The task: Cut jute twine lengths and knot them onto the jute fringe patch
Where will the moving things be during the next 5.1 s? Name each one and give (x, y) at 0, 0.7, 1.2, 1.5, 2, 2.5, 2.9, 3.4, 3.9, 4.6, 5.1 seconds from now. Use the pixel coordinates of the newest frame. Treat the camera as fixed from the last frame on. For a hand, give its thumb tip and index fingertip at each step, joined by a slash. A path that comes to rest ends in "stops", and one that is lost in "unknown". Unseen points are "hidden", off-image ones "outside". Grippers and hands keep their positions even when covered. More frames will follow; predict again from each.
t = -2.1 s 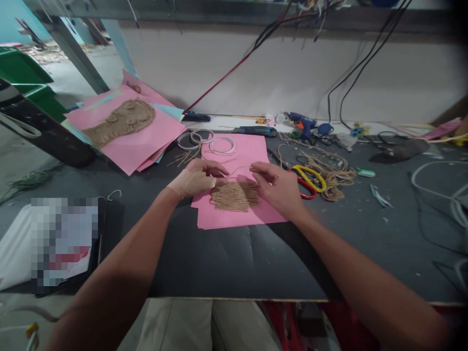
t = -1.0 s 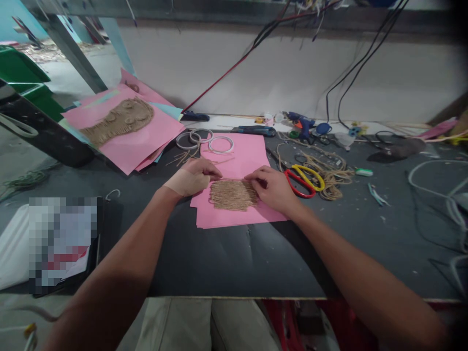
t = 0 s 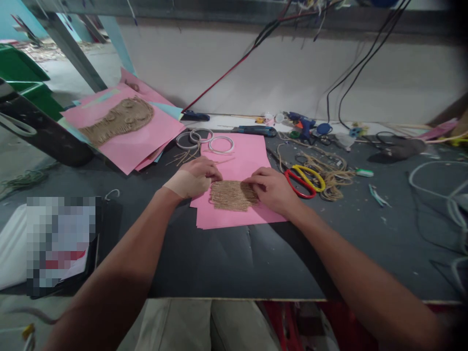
short jute twine strand: hidden hidden hidden hidden hidden hidden hidden hidden hidden (194, 159) (217, 165)
left hand: (211, 177)/(222, 182) (211, 177)/(220, 183) (218, 181)/(230, 181) (216, 182)/(232, 183) (212, 181)/(227, 183) (208, 178)/(220, 183) (206, 177)/(215, 182) (187, 157)/(191, 155) (178, 148)/(178, 145) (200, 164)/(197, 161) (216, 173)/(218, 170)

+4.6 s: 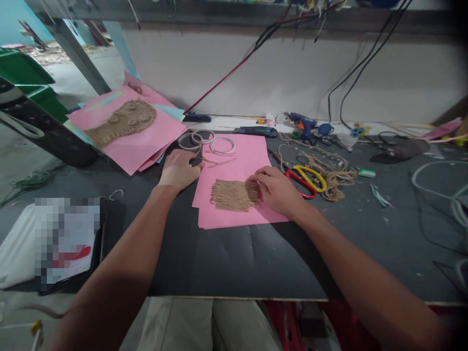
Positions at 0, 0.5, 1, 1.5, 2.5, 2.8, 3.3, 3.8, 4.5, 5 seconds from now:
short jute twine strand: (196, 160) (218, 166) (222, 156) (241, 170) (236, 175) (235, 178) stops
left hand: (202, 165)/(199, 162) (217, 173)/(219, 170) (216, 169)/(219, 160) (231, 179)/(233, 176) (219, 177)/(225, 177) (215, 180)/(223, 181) (213, 184)/(223, 181) (220, 185)/(222, 184) stops
right hand: (260, 181)/(247, 182) (260, 182)/(247, 182) (263, 180)/(250, 179) (254, 175)/(253, 159) (253, 179)/(247, 178) (253, 180)/(246, 180) stops

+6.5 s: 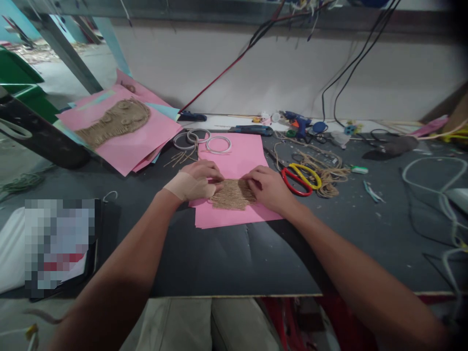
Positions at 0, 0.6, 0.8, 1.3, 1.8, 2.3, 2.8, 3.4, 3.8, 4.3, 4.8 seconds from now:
short jute twine strand: hidden hidden hidden hidden hidden hidden hidden hidden (200, 162) (205, 161) (225, 157)
left hand: (221, 186)/(223, 182) (223, 180)/(227, 180) (222, 181)/(228, 180) (222, 181)/(227, 181) (222, 180)/(226, 182) (222, 180)/(226, 183) (223, 180)/(226, 183) (215, 179)/(214, 181) (203, 166)/(204, 162) (208, 172)/(207, 167) (223, 177)/(228, 162)

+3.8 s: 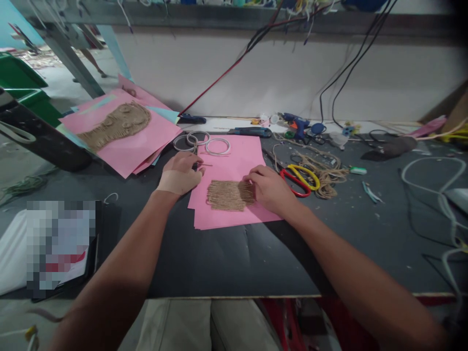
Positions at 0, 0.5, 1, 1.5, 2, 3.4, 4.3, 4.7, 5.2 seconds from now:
short jute twine strand: (199, 164) (205, 163) (224, 158) (234, 167) (224, 170) (229, 179) stops
left hand: (202, 168)/(204, 164) (207, 173)/(207, 168) (222, 178)/(226, 164) (229, 186)/(233, 175) (221, 185)/(220, 173) (210, 178)/(215, 178) (206, 178)/(217, 178) (209, 178)/(218, 179) (208, 179)/(218, 181)
right hand: (255, 182)/(243, 181) (255, 182)/(243, 182) (251, 180)/(239, 174) (246, 180)/(235, 172) (249, 178)/(237, 162) (257, 183)/(246, 185) (247, 181)/(239, 181) (246, 181)/(236, 180) (247, 183)/(233, 181)

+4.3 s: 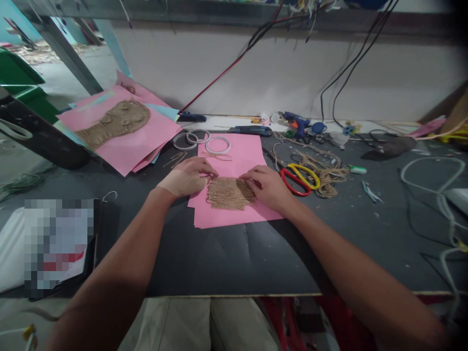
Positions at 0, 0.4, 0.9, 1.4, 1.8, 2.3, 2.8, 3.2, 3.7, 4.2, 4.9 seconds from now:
left hand: (206, 176)/(217, 176) (209, 176)/(218, 177) (208, 177)/(218, 180) (207, 178)/(222, 179) (208, 178)/(221, 181) (208, 179)/(221, 180) (207, 179)/(221, 181) (208, 179)/(221, 181) (210, 178)/(220, 182) (222, 184)/(222, 182) (212, 176)/(210, 177)
right hand: (247, 179)/(239, 179) (246, 180)/(236, 178) (247, 181)/(234, 180) (249, 183)/(234, 181) (248, 179)/(236, 178) (250, 182)/(237, 182) (252, 182)/(242, 184) (242, 183)/(234, 176) (237, 190)/(234, 183) (239, 188)/(237, 183) (243, 183)/(246, 183)

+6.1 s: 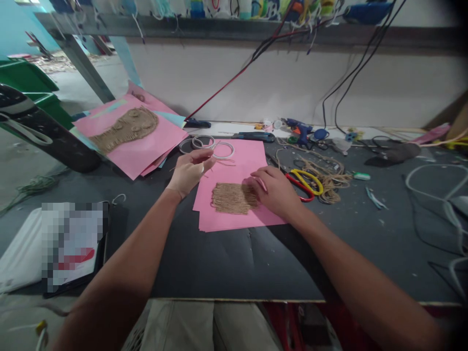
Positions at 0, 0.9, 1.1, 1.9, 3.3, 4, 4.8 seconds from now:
short jute twine strand: (209, 156) (233, 176) (235, 174) (234, 182) stops
left hand: (216, 161)/(214, 153) (236, 186)/(238, 180) (232, 183)/(233, 180) (225, 188)/(229, 187) (226, 194)/(226, 185) (228, 192)/(227, 183) (228, 191)/(229, 184)
right hand: (252, 181)/(248, 179) (246, 186)/(240, 180) (247, 184)/(243, 180) (247, 185)/(245, 188) (239, 198)/(235, 184) (239, 197)/(237, 185) (242, 193)/(240, 185)

